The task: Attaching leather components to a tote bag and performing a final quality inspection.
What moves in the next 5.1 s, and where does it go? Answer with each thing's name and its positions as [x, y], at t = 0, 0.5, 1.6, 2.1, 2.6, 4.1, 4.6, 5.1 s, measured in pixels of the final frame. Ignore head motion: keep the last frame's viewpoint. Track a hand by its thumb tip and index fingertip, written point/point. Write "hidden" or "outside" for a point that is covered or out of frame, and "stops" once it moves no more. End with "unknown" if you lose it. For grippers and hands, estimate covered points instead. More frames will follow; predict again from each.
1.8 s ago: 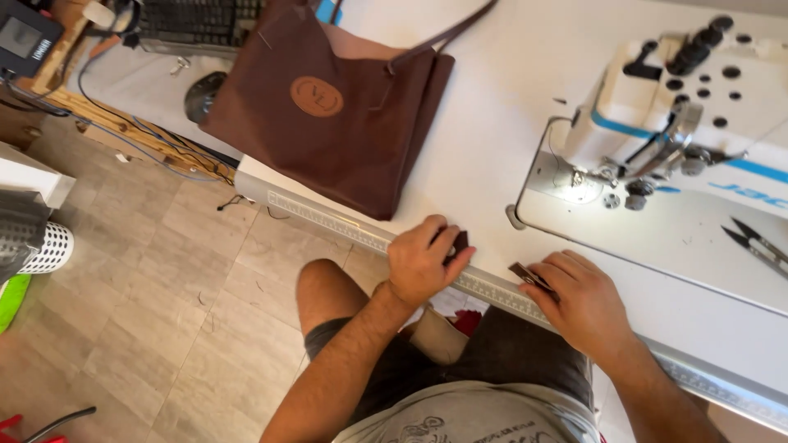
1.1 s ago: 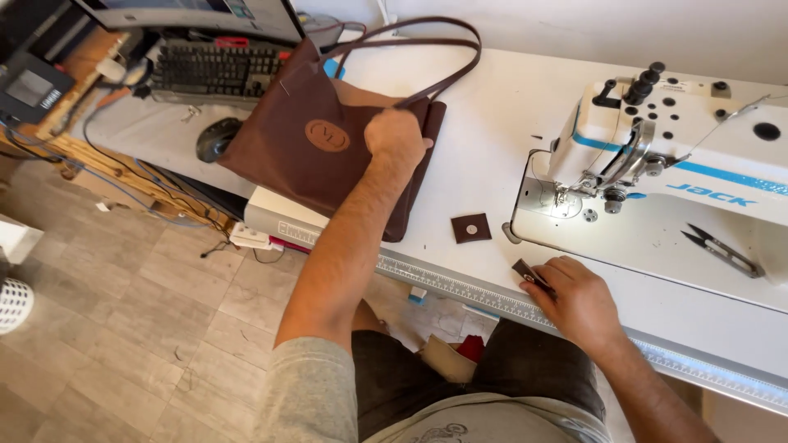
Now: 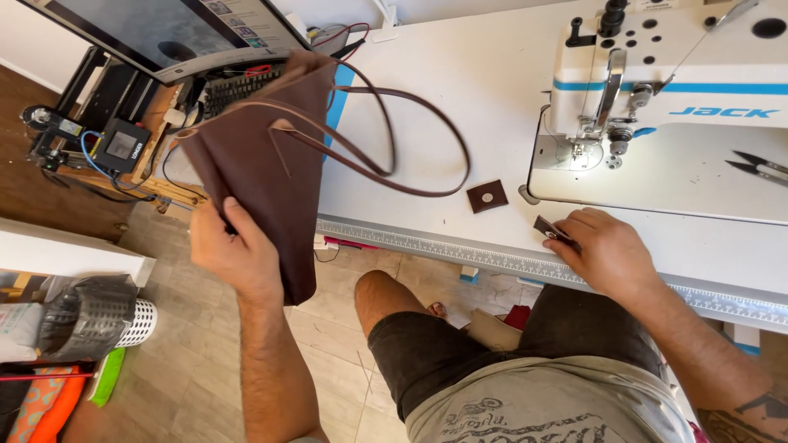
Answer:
brown leather tote bag: [268, 172] [269, 205] [349, 234] [389, 273] [465, 338] [486, 315] [467, 329] [503, 321]
square leather snap tab: [553, 233] [551, 235] [433, 246] [476, 254] [728, 277] [756, 386] [774, 386] outside
left hand: [222, 202]/[232, 219] [243, 274]/[241, 269] [326, 148]/[333, 124] [320, 259]/[305, 210] [384, 321]/[374, 247] [367, 287]/[378, 252] [350, 300]/[361, 298] [348, 315]/[378, 298]
right hand: [548, 243]/[557, 231] [548, 245]/[560, 239] [426, 250]/[429, 242] [468, 262]/[478, 259] [707, 295]/[709, 285] [763, 394]/[738, 370] unknown

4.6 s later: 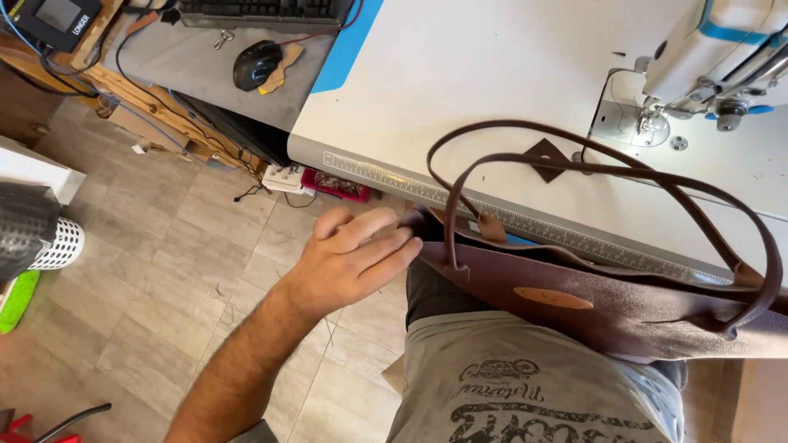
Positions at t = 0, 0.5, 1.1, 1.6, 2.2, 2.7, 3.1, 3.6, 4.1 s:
brown leather tote bag: [579, 295] [598, 292] [598, 270] [594, 259] [596, 277] [591, 277] [591, 269] [594, 273] [549, 256]
left hand: [410, 244]/[422, 244] [386, 263]/[435, 247] [405, 200]/[419, 207] [417, 191]/[421, 205] [426, 214]/[417, 196] [414, 211]/[397, 190] [402, 219]/[382, 193] [398, 226]/[370, 200] [390, 234]/[362, 201]

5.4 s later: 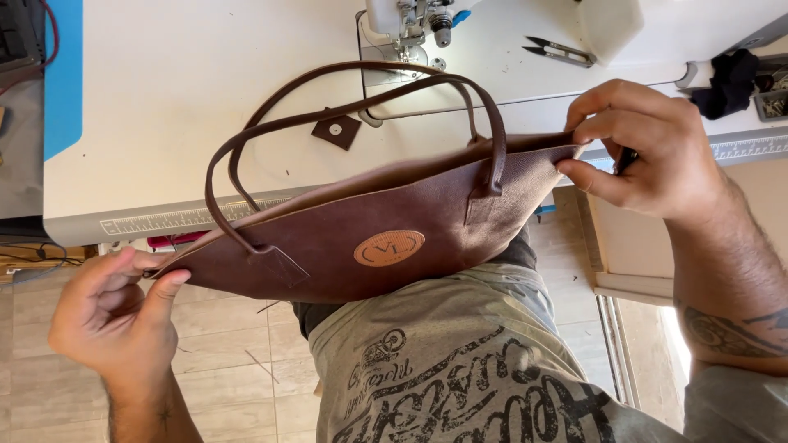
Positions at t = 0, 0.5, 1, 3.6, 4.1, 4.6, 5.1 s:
left hand: [185, 271]/[128, 249] [188, 264]/[132, 237] [188, 261]/[131, 236] [167, 257]/[198, 244] [159, 264]/[213, 236] [159, 275]/[241, 235] [192, 267]/[240, 243]
right hand: [557, 158]/[577, 143] [572, 163]/[589, 152] [582, 162]/[598, 139] unknown

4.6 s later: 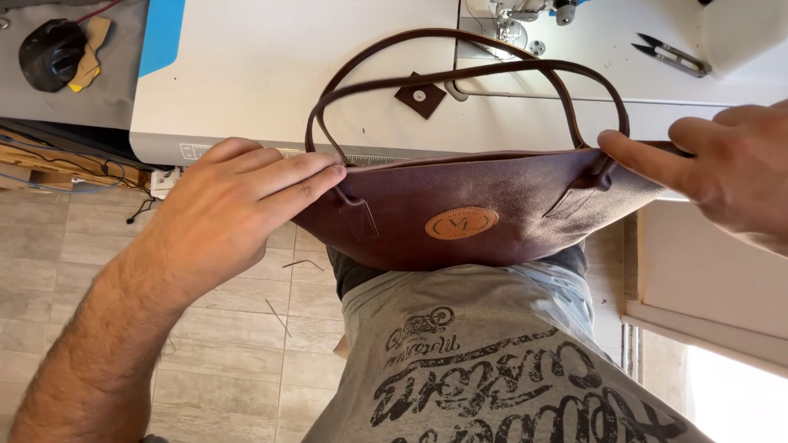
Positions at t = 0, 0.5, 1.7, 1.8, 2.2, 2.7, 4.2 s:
brown leather tote bag: [465, 212] [465, 211] [471, 198] [471, 196] [472, 198] [481, 195] [460, 200]
square leather snap tab: hidden hidden hidden [713, 199] [778, 151] outside [534, 146]
left hand: [253, 192]/[339, 170] [286, 191]/[337, 177] [454, 165]/[450, 129] [461, 156]/[443, 136] [462, 160]/[458, 144] [459, 152]/[428, 156] [441, 155]/[414, 158]
right hand: [699, 144]/[611, 131] [710, 139]/[620, 141] [709, 132]/[626, 134] [704, 130]/[630, 131] [699, 140]/[707, 91] [711, 122]/[720, 106] [519, 148]/[525, 141]

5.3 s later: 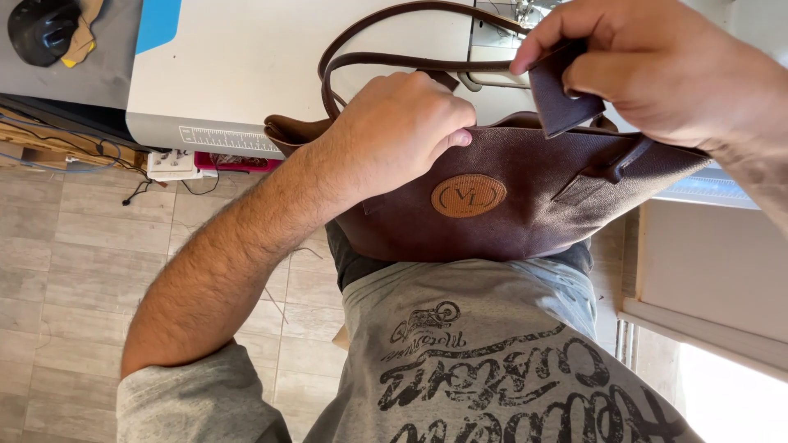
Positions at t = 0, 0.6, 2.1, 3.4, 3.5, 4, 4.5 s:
square leather snap tab: [566, 90] [524, 97] [489, 102] [480, 117] [482, 117] [489, 109] [482, 108]
left hand: [467, 137]/[439, 139] [470, 138]/[443, 136] [457, 145]/[441, 121] [463, 128]/[444, 126] [461, 124]/[433, 128] [456, 122]/[445, 126] [455, 121]/[441, 121]
right hand: [571, 82]/[517, 74] [533, 78]/[520, 68] [502, 80]/[524, 85] [509, 102]/[507, 114] [506, 107]/[513, 112] [531, 95]/[528, 100] [522, 99]/[522, 103]

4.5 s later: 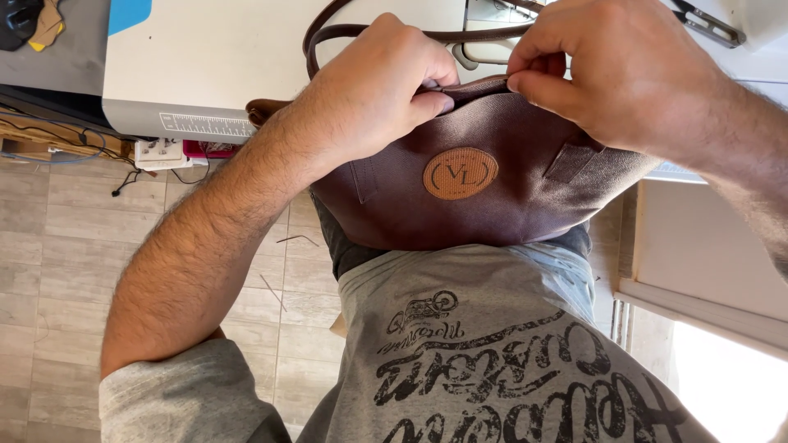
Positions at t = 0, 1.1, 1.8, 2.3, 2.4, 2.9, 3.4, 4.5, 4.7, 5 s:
brown leather tote bag: [468, 172] [467, 174] [466, 173] [469, 172] [469, 172] [472, 175] [473, 182] [454, 206] [420, 192] [442, 202]
square leather snap tab: [475, 87] [476, 88] [475, 88] [476, 85] [479, 86] [480, 90] [457, 107] [453, 152] [452, 150] [463, 148]
left hand: [447, 103]/[432, 103] [450, 95]/[437, 99] [447, 98]/[430, 101] [449, 98]/[435, 95] [450, 99]/[429, 98] [451, 96]/[420, 105] [449, 118]/[427, 114] [383, 63]/outside [451, 388]/[490, 315] outside
right hand: [518, 77]/[517, 81] [526, 83]/[524, 86] [518, 82]/[514, 87] [518, 79]/[518, 88] [517, 78]/[518, 86] [510, 107]/[512, 85] [466, 117]/[504, 127] [463, 162]/[500, 168] [464, 152]/[494, 166] [486, 155]/[498, 163]

